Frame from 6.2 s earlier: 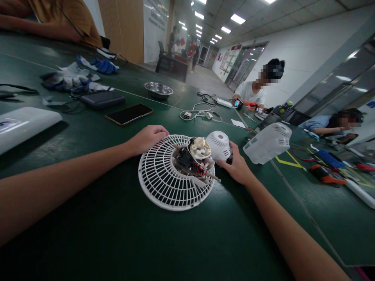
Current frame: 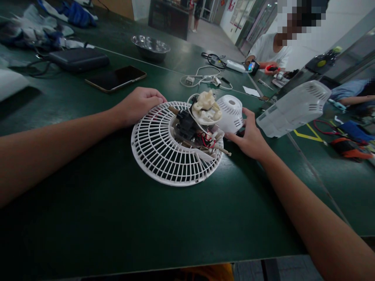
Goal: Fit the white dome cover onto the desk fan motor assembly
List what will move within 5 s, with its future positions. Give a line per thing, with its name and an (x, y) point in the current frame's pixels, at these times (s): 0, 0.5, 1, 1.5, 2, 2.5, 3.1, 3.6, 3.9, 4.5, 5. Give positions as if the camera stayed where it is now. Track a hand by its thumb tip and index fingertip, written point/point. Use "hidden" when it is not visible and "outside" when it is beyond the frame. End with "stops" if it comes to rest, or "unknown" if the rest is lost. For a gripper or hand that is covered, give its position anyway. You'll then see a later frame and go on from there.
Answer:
white vented dome cover: (229, 114) (229, 114) (229, 114) (229, 114) (229, 114) (245, 106) (243, 107) (242, 107) (241, 108) (238, 109) (232, 111)
right hand: (224, 135)/(239, 108) (224, 135)/(239, 108) (224, 135)/(239, 108) (224, 135)/(239, 108) (224, 135)/(239, 109) (268, 107)/(241, 113) (265, 107)/(240, 113) (264, 107)/(239, 113) (263, 108)/(239, 113) (261, 107)/(239, 112) (255, 109)/(237, 113)

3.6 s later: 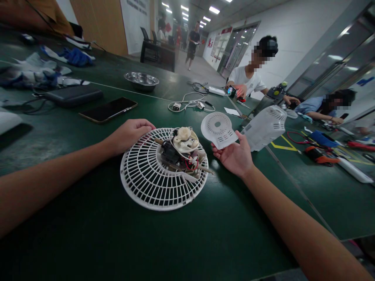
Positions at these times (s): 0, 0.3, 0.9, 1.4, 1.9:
white vented dome cover: (219, 130) (219, 130) (217, 131) (212, 134) (211, 133)
right hand: (236, 130)/(218, 135) (235, 130)/(218, 135) (234, 130)/(218, 134) (229, 132)/(216, 135) (225, 135)/(218, 134)

